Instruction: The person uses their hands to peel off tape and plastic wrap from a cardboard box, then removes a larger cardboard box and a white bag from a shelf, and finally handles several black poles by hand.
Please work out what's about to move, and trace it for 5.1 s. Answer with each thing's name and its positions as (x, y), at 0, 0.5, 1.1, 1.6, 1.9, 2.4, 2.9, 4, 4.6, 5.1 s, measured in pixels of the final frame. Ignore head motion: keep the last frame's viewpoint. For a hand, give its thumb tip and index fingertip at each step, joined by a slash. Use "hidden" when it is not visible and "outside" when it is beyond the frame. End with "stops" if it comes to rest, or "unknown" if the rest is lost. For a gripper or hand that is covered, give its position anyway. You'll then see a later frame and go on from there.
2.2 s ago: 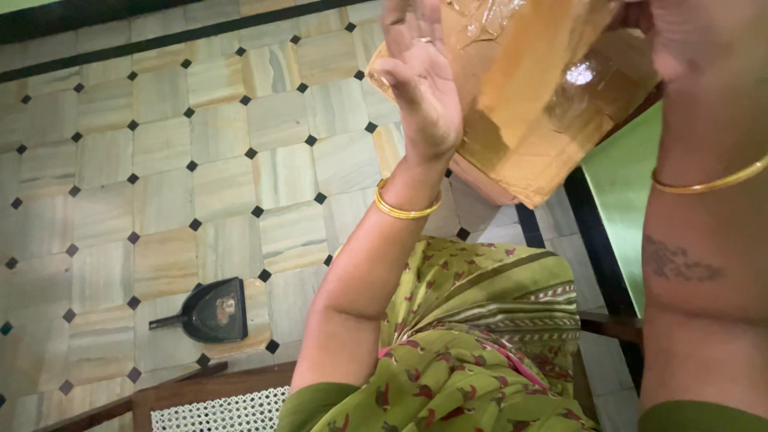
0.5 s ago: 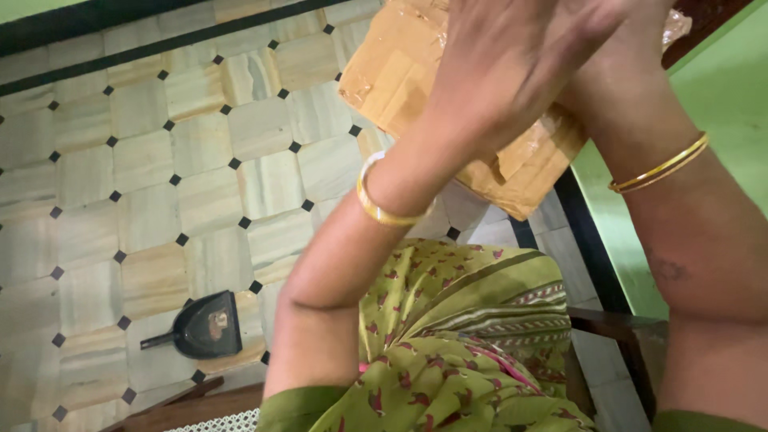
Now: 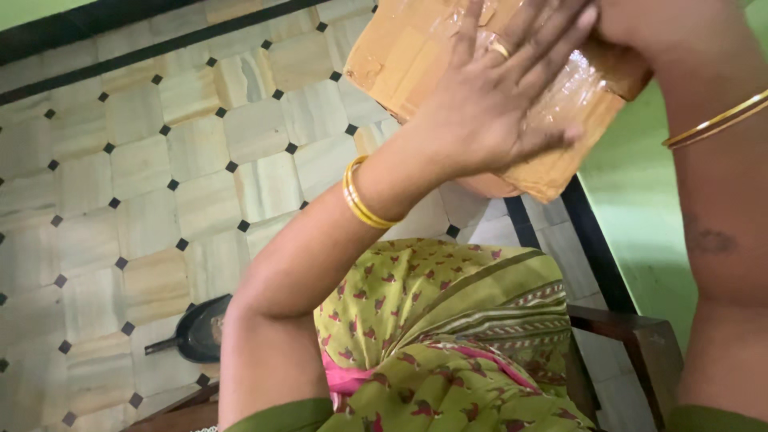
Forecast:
tall taped cardboard box: (480, 78) (486, 132) (535, 181) (533, 182) (529, 151) (533, 36) (539, 37) (534, 23) (542, 50) (549, 64)
left hand: (579, 131)/(581, 12) (504, 234)/(552, 192) (587, 293)/(623, 238) (572, 293)/(612, 239) (575, 258)/(618, 198) (633, 153)/(664, 66) (640, 386)/(677, 323) (627, 155)/(645, 12) (607, 153)/(616, 122) (583, 3)/outside

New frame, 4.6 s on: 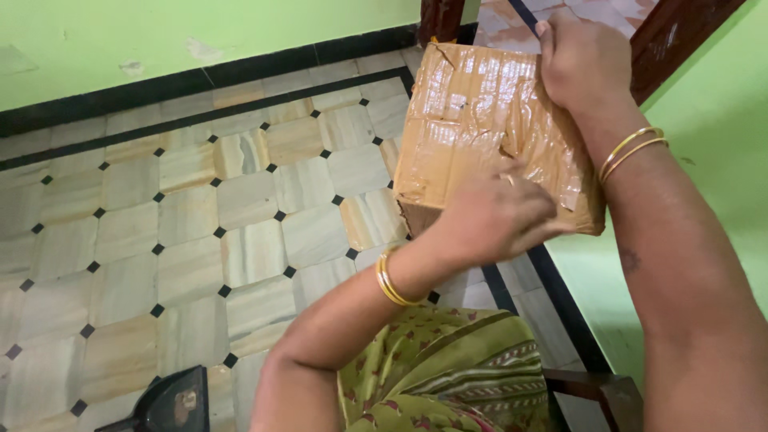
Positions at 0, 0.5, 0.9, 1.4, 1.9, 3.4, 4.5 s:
tall taped cardboard box: (492, 142) (498, 152) (499, 150) (505, 147) (505, 148) (504, 144) (510, 139)
left hand: (543, 219)/(547, 195) (514, 111)/(474, 30) (474, 61)/(474, 40) (440, 38)/(447, 32) (446, 44)/(446, 40) (436, 54)/(425, 53) (434, 215)/(431, 180)
right hand: (545, 26)/(554, 36) (546, 29)/(551, 32) (545, 31)/(556, 42) (550, 31)/(559, 42) (551, 35)/(556, 44) (552, 27)/(560, 39) (561, 29)/(559, 28)

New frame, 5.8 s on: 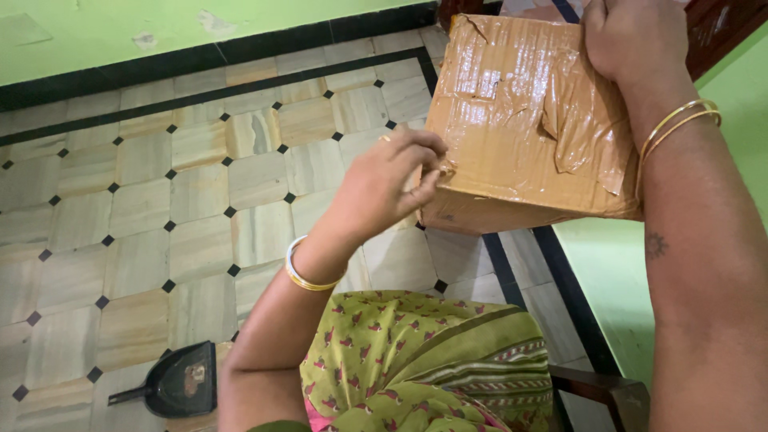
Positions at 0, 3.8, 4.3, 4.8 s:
left hand: (435, 176)/(434, 166) (490, 273)/(503, 247) (425, 189)/(441, 169) (499, 90)/outside

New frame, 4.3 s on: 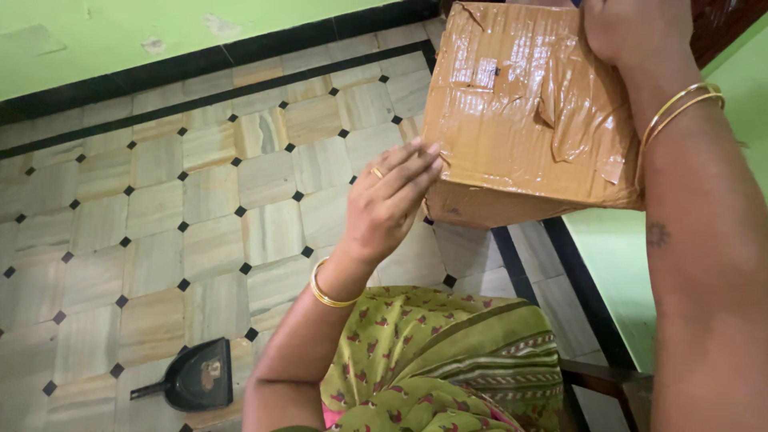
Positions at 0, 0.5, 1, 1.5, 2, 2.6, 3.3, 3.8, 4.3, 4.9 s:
tall taped cardboard box: hidden (526, 119) (533, 118) (542, 101) (552, 79) (563, 61) (525, 70) (532, 5) outside outside
left hand: (424, 182)/(439, 161) (498, 79)/outside (501, 78)/outside (507, 63)/outside (519, 45)/outside (522, 24)/outside (514, 40)/outside outside outside outside

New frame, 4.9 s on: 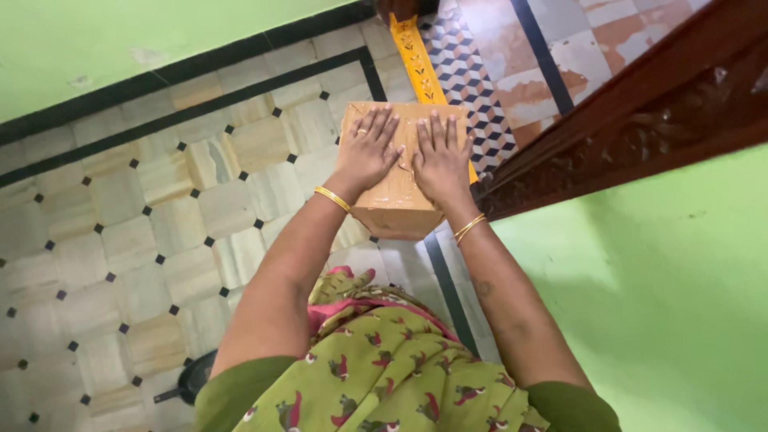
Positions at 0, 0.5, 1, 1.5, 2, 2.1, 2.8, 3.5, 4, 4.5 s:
tall taped cardboard box: (404, 168) (394, 183) (413, 197) (415, 227) (403, 359) outside outside outside outside outside
left hand: (399, 152)/(394, 119) (342, 102)/(331, 77) (357, 130)/(377, 136) (373, 165)/(394, 168) (375, 256)/(431, 291) (414, 372)/(477, 406) unknown
right hand: (417, 155)/(422, 126) (437, 165)/(475, 138) (481, 233)/(465, 223) (447, 290)/(445, 269) outside outside outside outside outside outside

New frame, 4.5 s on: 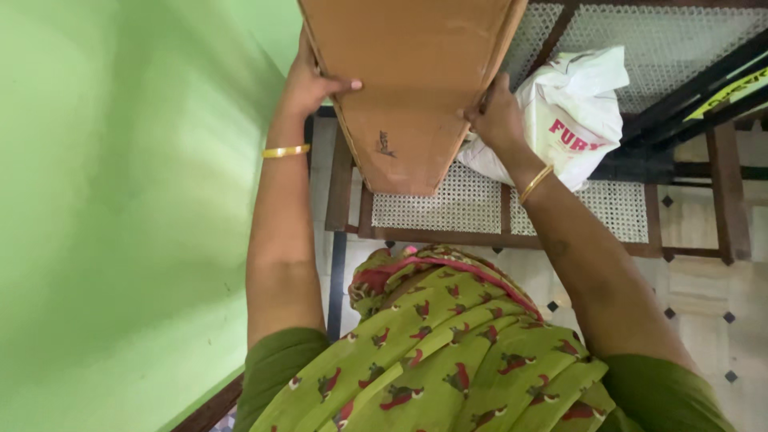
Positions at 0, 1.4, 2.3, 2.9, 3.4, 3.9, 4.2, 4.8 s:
tall taped cardboard box: (406, 84) (418, 16) stops
left hand: (359, 87)/(314, 12) (712, 119)/outside outside outside outside outside outside outside
right hand: (464, 109)/(491, 90) (745, 137)/outside outside outside unknown

